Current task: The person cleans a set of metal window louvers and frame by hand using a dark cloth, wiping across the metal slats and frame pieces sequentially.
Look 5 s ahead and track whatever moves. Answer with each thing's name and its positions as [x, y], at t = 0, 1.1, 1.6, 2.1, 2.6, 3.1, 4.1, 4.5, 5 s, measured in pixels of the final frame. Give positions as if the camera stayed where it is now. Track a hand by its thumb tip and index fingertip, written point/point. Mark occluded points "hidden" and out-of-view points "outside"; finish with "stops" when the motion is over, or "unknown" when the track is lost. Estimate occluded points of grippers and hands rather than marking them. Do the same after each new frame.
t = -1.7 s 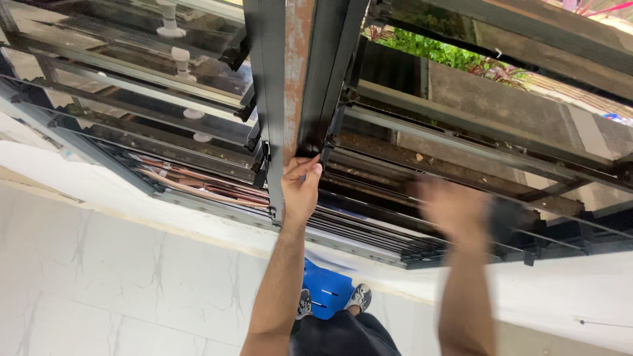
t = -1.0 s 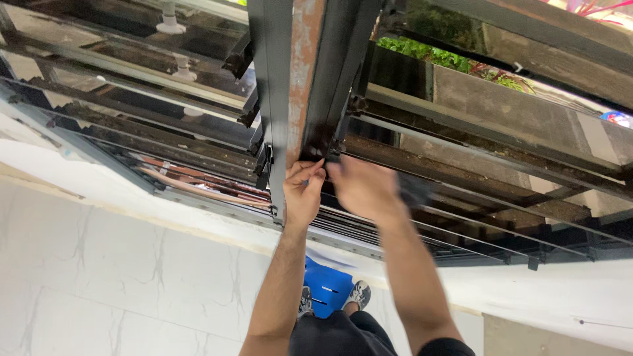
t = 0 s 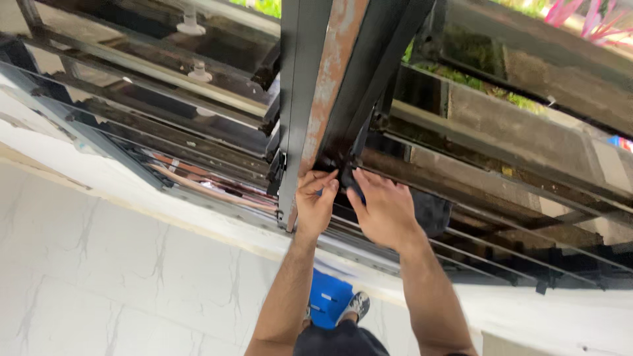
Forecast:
dark cloth with blue trim: [410, 206] [444, 218] [510, 244] [530, 253] [573, 257] [415, 202] [490, 233] [457, 225] [395, 201]
left hand: [336, 182]/[337, 172] [328, 184]/[330, 177] [320, 186]/[326, 181] [319, 182]/[322, 173] [306, 180]/[308, 180] [311, 176]/[325, 173] [322, 183]/[332, 185] [326, 185]/[335, 181] [332, 186]/[337, 180]
right hand: [352, 187]/[360, 178] [395, 200]/[396, 194] [474, 224]/[473, 221] [485, 237]/[475, 233] [546, 239]/[554, 236] [374, 207]/[381, 177] [431, 202]/[435, 206] [404, 203]/[407, 204] [359, 178]/[358, 177]

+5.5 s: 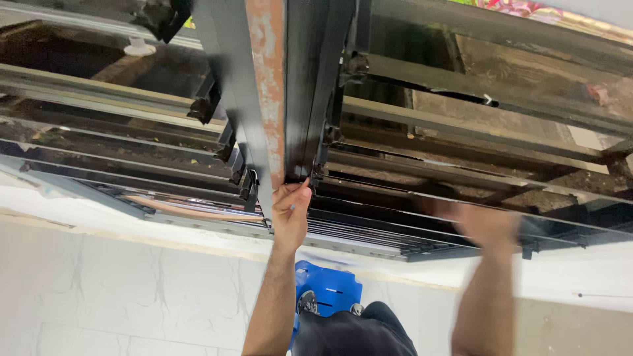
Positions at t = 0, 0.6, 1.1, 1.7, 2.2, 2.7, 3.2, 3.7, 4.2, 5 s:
dark cloth with blue trim: [500, 220] [548, 225] [400, 203] [377, 198] [464, 219] [361, 196] [400, 207] [381, 199] [391, 208] [527, 241]
left hand: [309, 193]/[310, 184] [309, 193]/[310, 184] [304, 191]/[312, 184] [312, 193]/[312, 183] [311, 195]/[311, 185] [307, 194]/[308, 183] [305, 194]/[307, 185] [304, 191]/[306, 182] [280, 186]/[290, 191] [352, 254]/[346, 239]
right hand: [430, 179]/[437, 191] [497, 190]/[504, 196] [370, 193]/[386, 208] [356, 200]/[357, 182] [436, 206]/[443, 215] [321, 180]/[329, 171] [353, 219]/[353, 189] [320, 199]/[326, 182] [336, 220]/[338, 186] [559, 259]/[539, 245]

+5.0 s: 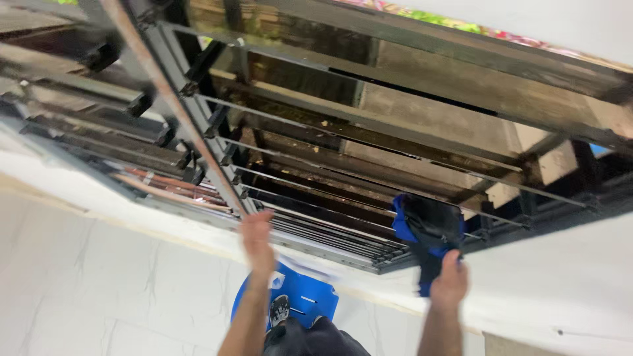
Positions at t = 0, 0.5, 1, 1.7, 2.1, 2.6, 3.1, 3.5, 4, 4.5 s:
dark cloth with blue trim: [429, 232] [352, 272] [384, 283] [295, 142] [373, 169] [271, 143] [441, 180] [251, 142] [414, 171] [381, 180]
left hand: [264, 225]/[264, 213] [352, 265]/[351, 251] [395, 282]/[391, 248] [212, 182]/[220, 177] [178, 131]/[181, 121] [195, 125]/[189, 115] [197, 128]/[194, 118] [198, 129]/[195, 118] [189, 129]/[185, 119] [201, 134]/[196, 123]
right hand: [452, 249]/[441, 238] [377, 257]/[354, 252] [406, 290]/[390, 261] [245, 157]/[258, 122] [356, 174]/[378, 162] [224, 156]/[246, 126] [398, 166]/[424, 170] [227, 161]/[242, 138] [379, 158]/[409, 175] [344, 161]/[374, 166]

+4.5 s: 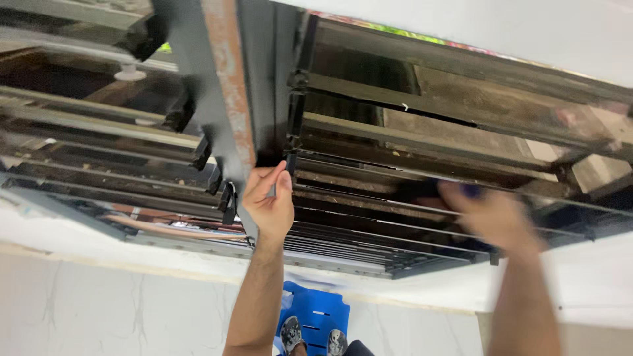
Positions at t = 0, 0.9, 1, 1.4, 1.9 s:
dark cloth with blue trim: [480, 198] [591, 219] [595, 220] [491, 206] [569, 200]
left hand: [289, 173]/[284, 162] [284, 178]/[287, 176] [283, 179]/[289, 178] [281, 182]/[284, 176] [280, 173]/[284, 171]
right hand: [444, 184]/[457, 182] [535, 199]/[519, 210] [532, 199]/[530, 214] [469, 214]/[465, 198] [548, 201]/[563, 194]

